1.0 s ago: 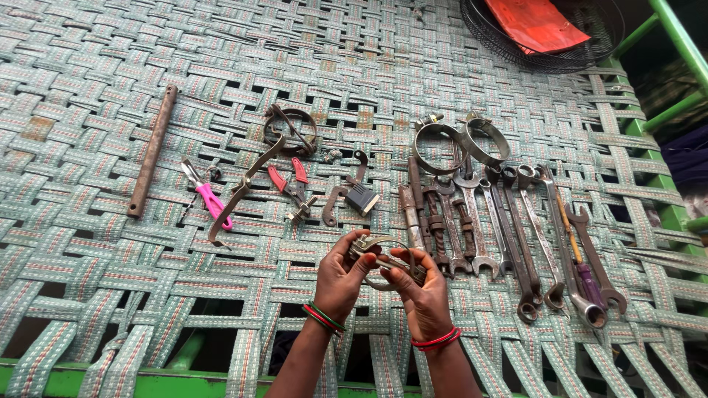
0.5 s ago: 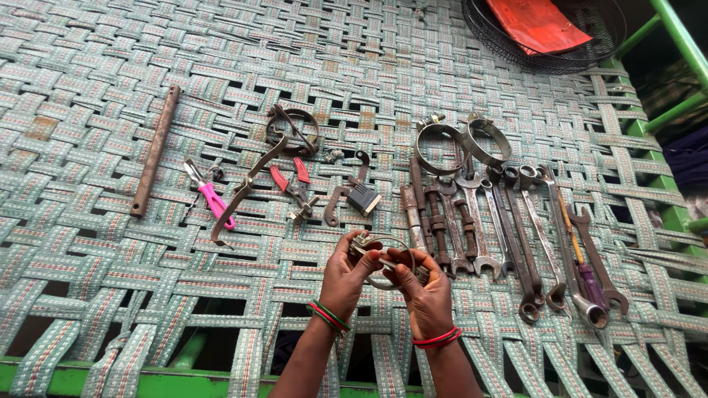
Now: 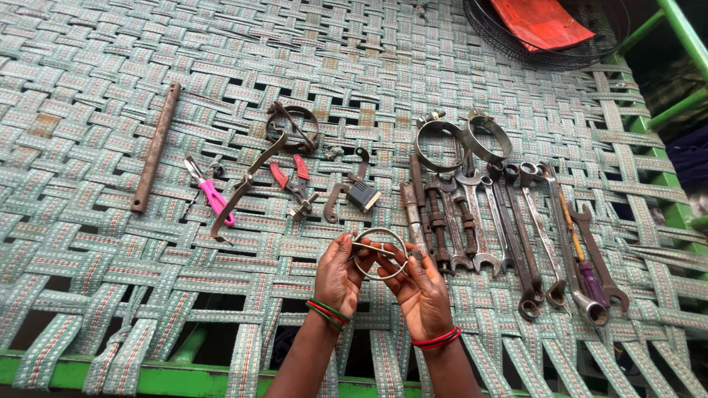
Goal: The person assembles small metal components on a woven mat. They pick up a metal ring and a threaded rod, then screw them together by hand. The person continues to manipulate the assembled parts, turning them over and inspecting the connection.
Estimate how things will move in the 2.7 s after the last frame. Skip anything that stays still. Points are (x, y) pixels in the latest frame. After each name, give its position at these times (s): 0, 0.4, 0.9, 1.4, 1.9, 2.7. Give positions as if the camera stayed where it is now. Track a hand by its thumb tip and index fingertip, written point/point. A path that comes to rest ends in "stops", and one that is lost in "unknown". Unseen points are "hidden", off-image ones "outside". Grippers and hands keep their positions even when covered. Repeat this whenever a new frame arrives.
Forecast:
left hand: (344, 236)/(354, 234) (332, 236)/(347, 229) (343, 232)/(355, 222) (334, 231)/(348, 228) (333, 231)/(350, 226) (370, 240)/(365, 226)

